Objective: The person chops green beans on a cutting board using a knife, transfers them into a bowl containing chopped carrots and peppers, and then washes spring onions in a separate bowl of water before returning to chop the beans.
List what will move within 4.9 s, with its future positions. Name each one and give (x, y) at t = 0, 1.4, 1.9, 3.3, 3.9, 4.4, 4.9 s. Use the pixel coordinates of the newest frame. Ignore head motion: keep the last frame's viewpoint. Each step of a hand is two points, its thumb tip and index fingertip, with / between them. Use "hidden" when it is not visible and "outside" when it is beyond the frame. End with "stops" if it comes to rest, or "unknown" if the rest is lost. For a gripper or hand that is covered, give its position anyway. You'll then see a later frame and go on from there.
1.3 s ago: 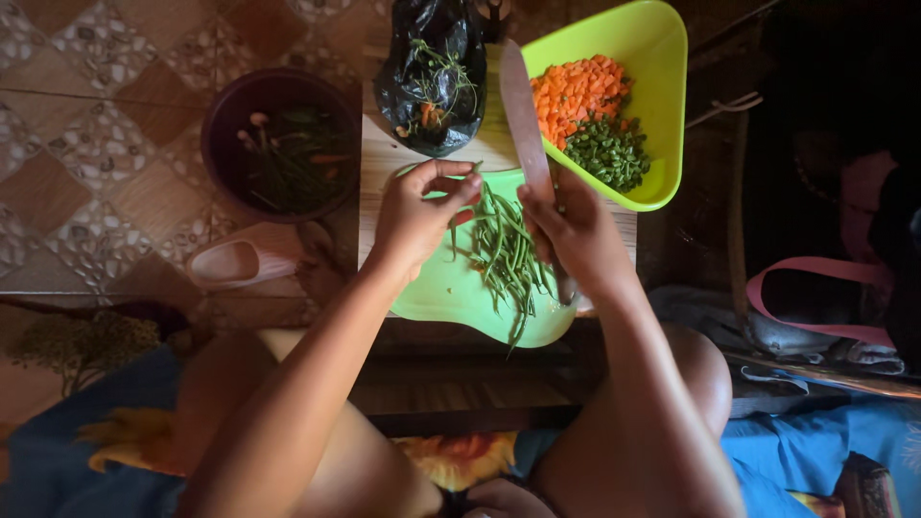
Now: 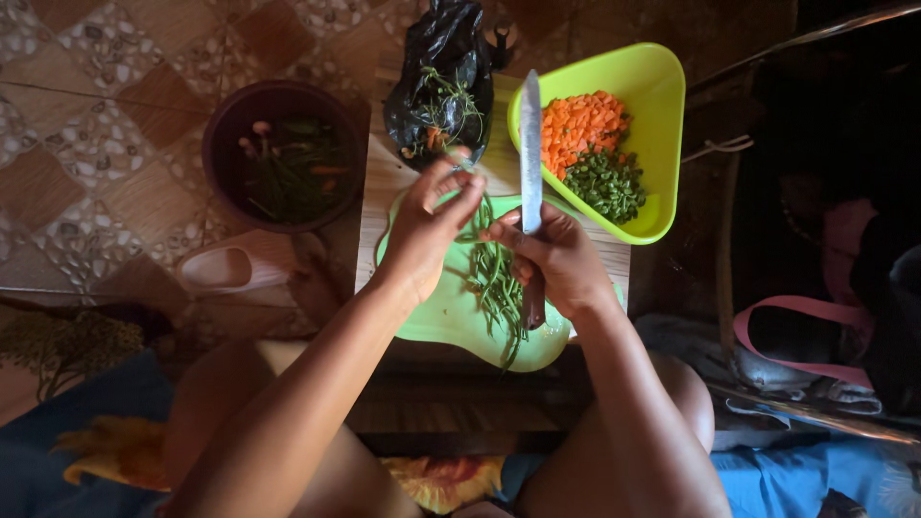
kitchen knife: (531, 199) (512, 185) (522, 121) (553, 197) (567, 187) (548, 250) (489, 89)
green bean: (463, 168) (475, 205) (452, 232) (434, 229) stops
green bean: hidden hidden hidden (519, 230) (524, 219) (369, 160) (418, 165)
left hand: (477, 187)/(467, 159) (491, 209)/(467, 161) (455, 243)/(456, 196) (528, 253)/(533, 229) (536, 232)/(547, 209) (473, 173)/(492, 166) (418, 141)/(432, 117)
right hand: (500, 232)/(503, 225) (508, 202)/(493, 217) (505, 149)/(517, 163) (541, 238)/(543, 224) (561, 209)/(556, 223) (555, 197)/(546, 231) (462, 127)/(478, 87)

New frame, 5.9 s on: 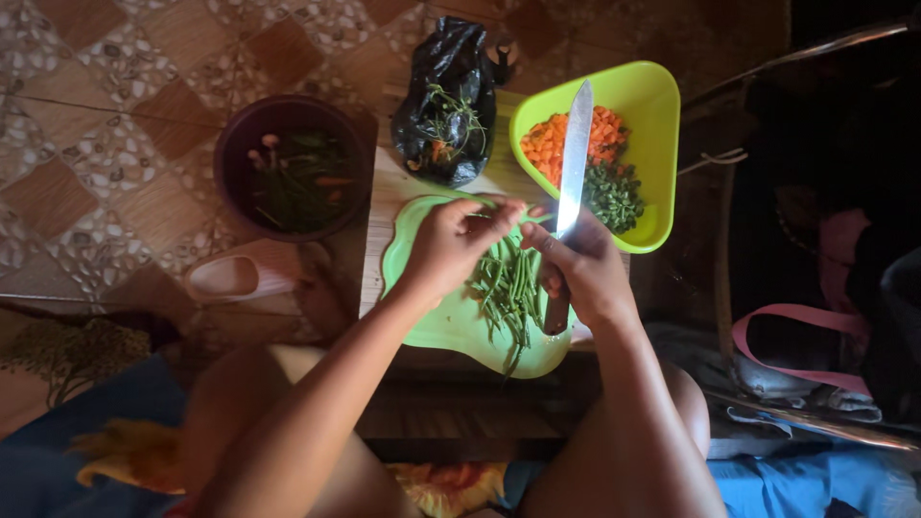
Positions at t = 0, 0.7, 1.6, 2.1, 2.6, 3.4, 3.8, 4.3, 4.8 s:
kitchen knife: (567, 209) (520, 237) (526, 220) (552, 224) (549, 219) (551, 207) (536, 222) (514, 225) (510, 206)
green bean: (504, 214) (416, 170) (436, 268) stops
green bean: hidden hidden hidden (494, 231) (488, 182) (463, 169) (457, 174) (441, 179) (409, 155)
left hand: (516, 219)/(522, 208) (483, 184)/(484, 166) (454, 266)/(441, 270) (504, 240)/(500, 231) (496, 190)/(500, 174) (509, 209)/(514, 197) (511, 212)/(513, 197) (493, 211)/(492, 203) (424, 198)/(426, 197)
right hand: (532, 232)/(532, 228) (529, 209)/(520, 251) (509, 239)/(524, 229) (523, 249)/(532, 258) (522, 248)/(519, 255) (531, 227)/(532, 218) (540, 202)/(532, 235) (522, 207)/(507, 234) (513, 192)/(504, 223)

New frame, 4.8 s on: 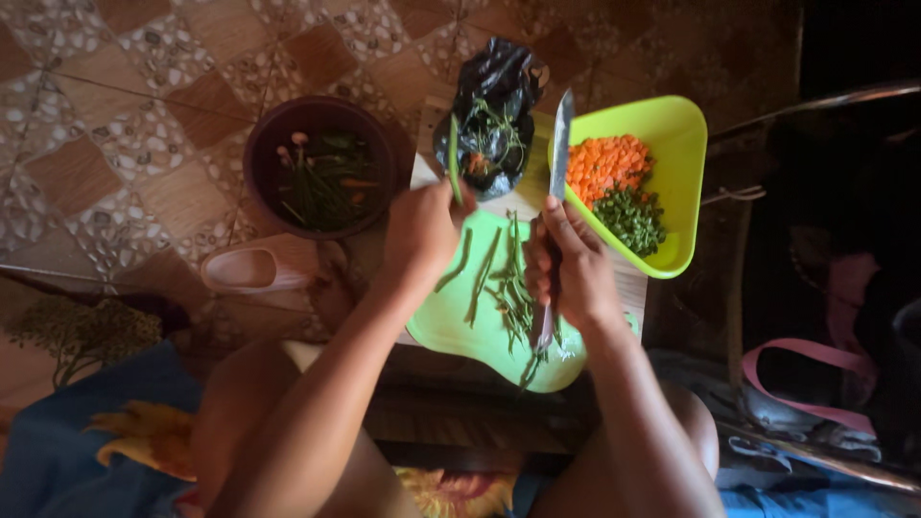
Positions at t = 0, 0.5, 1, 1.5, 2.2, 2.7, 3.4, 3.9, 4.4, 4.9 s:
kitchen knife: (554, 219) (532, 132) (606, 240) (621, 246) (623, 251) (625, 310) (539, 127) (551, 231) (554, 247) (542, 237)
green bean: (455, 161) (478, 241) hidden hidden hidden hidden (464, 288) hidden hidden hidden
green bean: hidden hidden hidden (555, 234) (574, 250) (565, 246) (472, 181) (510, 216) (493, 202) (481, 212)
left hand: (466, 203)/(468, 203) (461, 275)/(460, 276) (512, 233)/(509, 231) (554, 247)/(554, 230) (593, 267)/(582, 253) (558, 245)/(564, 236) (478, 160)/(478, 153) (506, 185)/(503, 183) (536, 222)/(534, 212) (518, 228)/(519, 219)
right hand: (559, 206)/(547, 234) (511, 154)/(518, 144) (576, 261)/(583, 259) (601, 248)/(603, 260) (617, 250)/(605, 258) (622, 243)/(617, 267) (511, 146)/(530, 144) (531, 243)/(539, 244) (554, 230)/(540, 248) (543, 226)/(529, 247)

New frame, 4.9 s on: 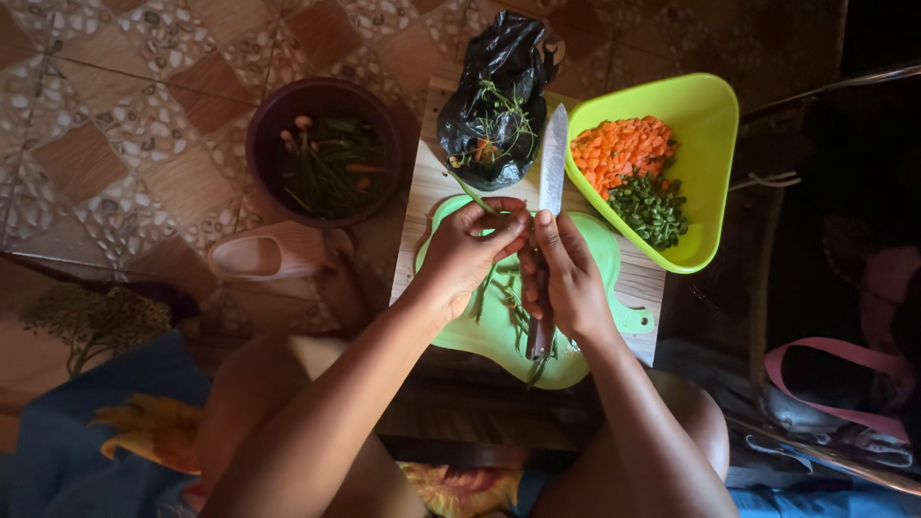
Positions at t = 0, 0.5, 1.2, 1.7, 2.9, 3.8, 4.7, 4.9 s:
kitchen knife: (547, 230) (558, 281) (561, 128) (544, 225) (670, 190) (583, 222) (558, 120) (551, 125)
green bean: (482, 203) (508, 190) (486, 246) hidden hidden hidden (476, 257) (476, 257)
green bean: hidden hidden hidden hidden (566, 216) (536, 196) (467, 180) (464, 173)
left hand: (522, 220)/(523, 209) (528, 196)/(528, 190) (474, 264)/(474, 240) (489, 244)/(479, 256) (596, 218)/(596, 211) (557, 197)/(560, 182) (469, 157)/(479, 135) (468, 153)/(472, 124)
right hand: (548, 219)/(533, 241) (557, 208)/(550, 239) (531, 146)/(550, 136) (526, 247)/(539, 229) (616, 216)/(615, 204) (588, 192)/(576, 230) (519, 135)/(540, 121) (517, 133)/(530, 122)

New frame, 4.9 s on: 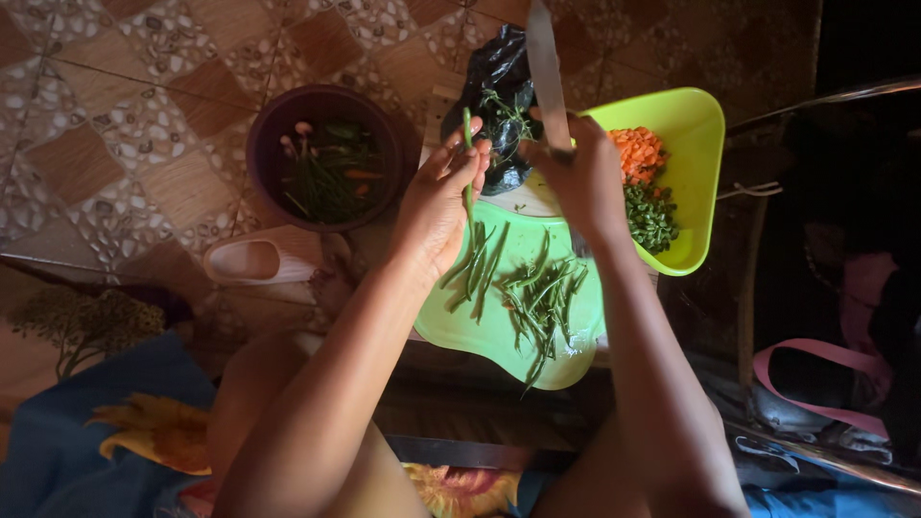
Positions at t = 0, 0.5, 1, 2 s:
kitchen knife: (555, 127) (604, 265) (619, 233) (627, 246)
green bean: (468, 173) (502, 222) (481, 239) hidden
left hand: (474, 152)/(477, 125) (482, 238)/(497, 201) (558, 250)/(535, 239) (587, 267)/(602, 252)
right hand: (524, 134)/(535, 123) (588, 282)/(609, 256) (607, 251)/(610, 235) (618, 244)/(603, 258)

